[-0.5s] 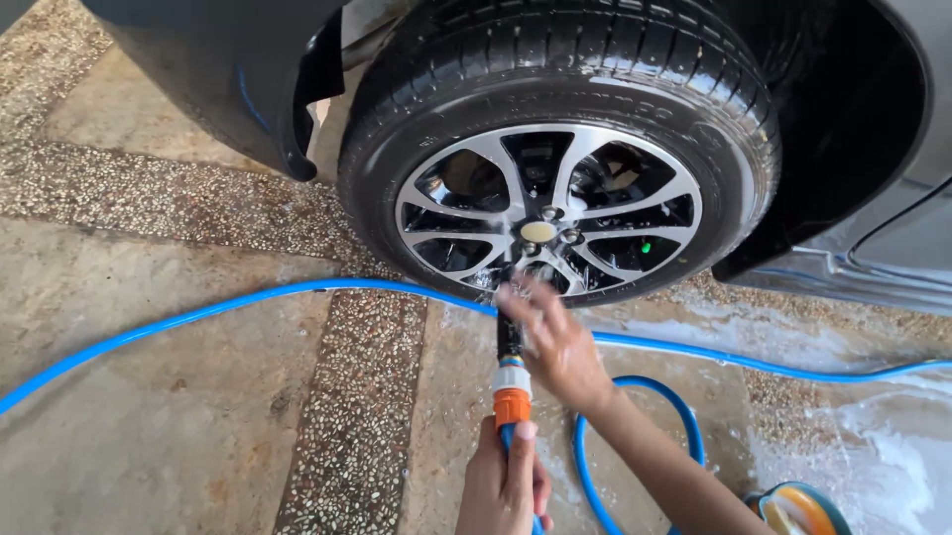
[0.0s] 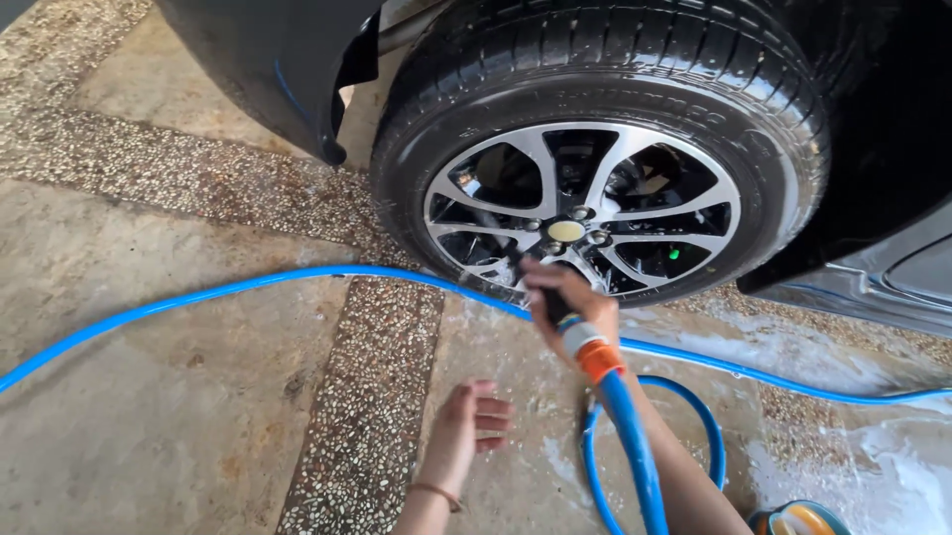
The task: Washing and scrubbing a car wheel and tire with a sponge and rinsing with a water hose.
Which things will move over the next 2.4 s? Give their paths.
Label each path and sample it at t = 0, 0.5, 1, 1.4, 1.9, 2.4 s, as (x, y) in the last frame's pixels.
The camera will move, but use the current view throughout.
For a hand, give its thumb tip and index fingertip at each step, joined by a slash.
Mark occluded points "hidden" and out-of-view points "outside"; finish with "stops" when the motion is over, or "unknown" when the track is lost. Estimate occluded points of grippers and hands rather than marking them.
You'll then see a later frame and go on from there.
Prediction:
blue hose with black and orange spray nozzle: (574, 328) (526, 326) (475, 371) (514, 374) (520, 403) (525, 415)
left hand: (471, 383)/(499, 387) (418, 386)/(442, 390) (409, 395)/(431, 399) (414, 403)/(435, 409) (455, 266)/(437, 258) (456, 236)/(437, 244)
right hand: (533, 292)/(530, 277) (482, 299)/(480, 279) (462, 347)/(461, 318) (499, 348)/(503, 328) (497, 371)/(500, 351) (498, 379)/(504, 364)

